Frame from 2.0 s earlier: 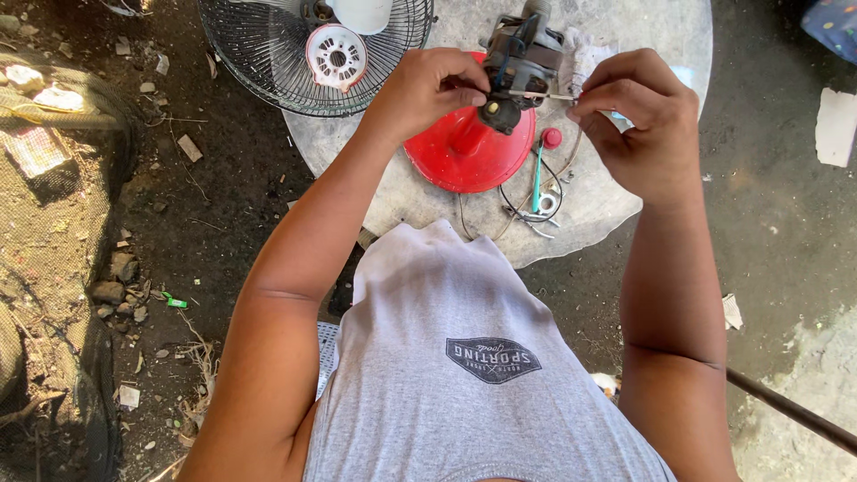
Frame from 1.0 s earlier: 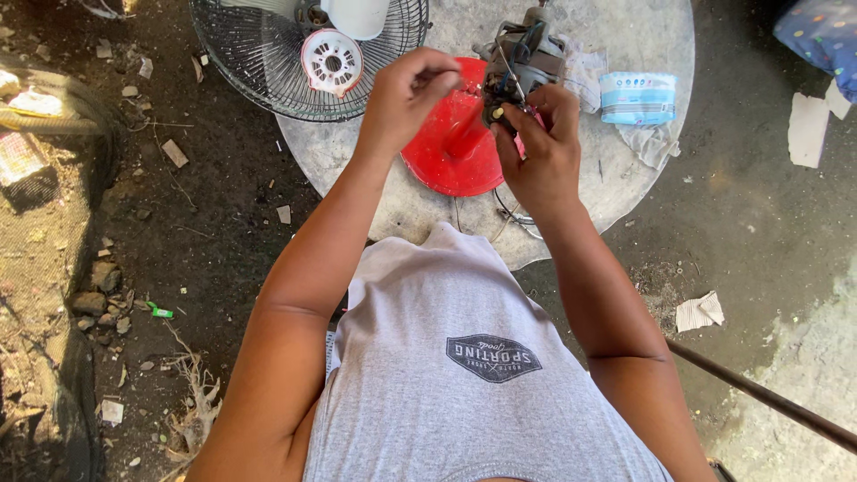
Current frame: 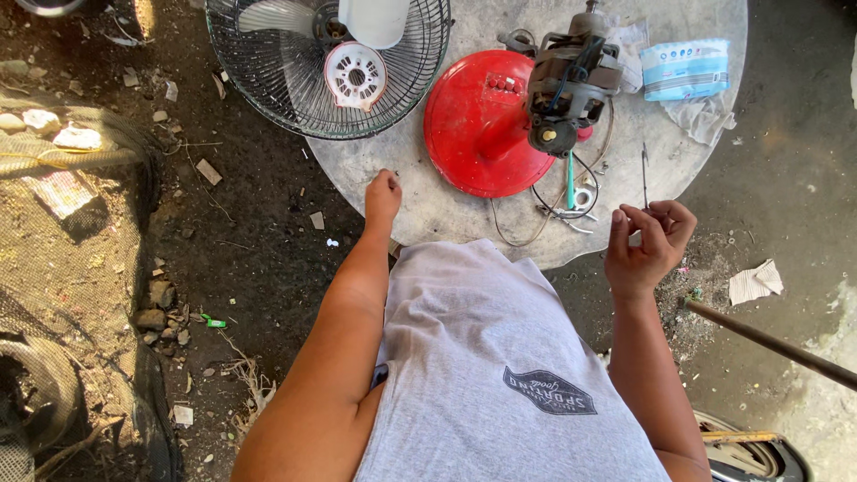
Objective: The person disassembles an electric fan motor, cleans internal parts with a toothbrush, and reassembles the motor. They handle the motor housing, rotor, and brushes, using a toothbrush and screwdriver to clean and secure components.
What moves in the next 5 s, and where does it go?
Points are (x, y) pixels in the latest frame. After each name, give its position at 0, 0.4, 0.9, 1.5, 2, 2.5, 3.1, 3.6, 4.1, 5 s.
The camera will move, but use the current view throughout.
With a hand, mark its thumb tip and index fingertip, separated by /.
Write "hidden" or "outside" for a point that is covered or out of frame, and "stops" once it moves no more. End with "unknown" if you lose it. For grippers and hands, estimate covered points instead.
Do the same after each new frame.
red-handled screwdriver: (647, 201) (643, 206) (640, 180) (632, 155) (605, 149) (595, 149) hidden hidden hidden hidden
grey and black fan motor: (572, 83) (572, 83) (572, 83) (572, 83) (572, 83) (572, 83) (545, 126) (541, 127) stops
left hand: (398, 182)/(397, 176) (392, 174)/(391, 168) (453, 122)/(449, 114) (529, 133)/(539, 124) (536, 135)/(537, 126) (536, 133)/(524, 104) (532, 138)/(523, 103) (561, 168)/(537, 120) (559, 168)/(529, 118) (557, 169)/(527, 116)
right hand: (619, 209)/(624, 210) (619, 213)/(623, 214) (643, 187)/(654, 177) (631, 165)/(650, 150) (606, 164)/(619, 148) (603, 157)/(613, 144) (564, 136)/(581, 119) (569, 131)/(570, 122) (581, 135)/(562, 139) (573, 132)/(539, 125)

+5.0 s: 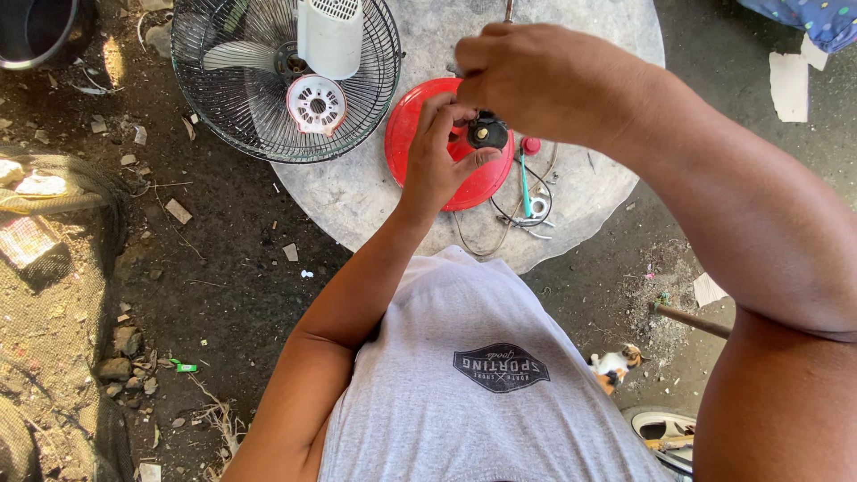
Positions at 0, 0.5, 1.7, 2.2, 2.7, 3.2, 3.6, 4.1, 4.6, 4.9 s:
grey and black fan motor: (487, 126) (488, 124) (482, 130) (484, 131) (481, 131) (483, 132) (480, 135) (483, 63) (492, 46) (477, 57)
right hand: (502, 108)/(472, 104) (512, 100)/(505, 86) (486, 111)/(484, 104) (501, 110)/(480, 98) (501, 114)/(493, 105) (509, 115)/(516, 105) (490, 123)/(483, 99) (514, 125)/(514, 118) (497, 131)/(482, 102) (480, 120)/(484, 101)

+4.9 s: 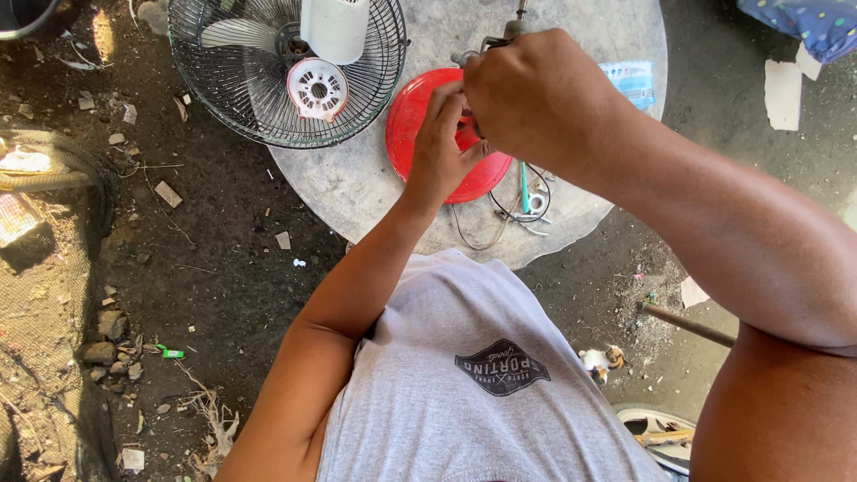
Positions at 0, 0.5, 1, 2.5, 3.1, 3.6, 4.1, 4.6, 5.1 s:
red-handled screwdriver: hidden hidden hidden hidden hidden hidden (593, 79) (564, 182) (522, 167)
grey and black fan motor: (498, 43) (501, 45) (514, 33) (488, 108) (487, 94) (487, 105) (513, 92) (535, 109) (524, 104)
left hand: (505, 139)/(478, 95) (507, 142)/(476, 92) (507, 142)/(475, 94) (504, 148)/(477, 105) (506, 155)/(470, 87) (502, 165)/(462, 60) (527, 170)/(469, 64) (544, 180)/(537, 69) (554, 102)/(550, 49)
right hand: (496, 107)/(502, 89) (501, 122)/(477, 106) (498, 127)/(488, 117) (512, 101)/(513, 93) (528, 110)/(544, 105) (533, 118)/(524, 105) (576, 90)/(594, 84) (554, 167)/(568, 167) (480, 158)/(531, 132)

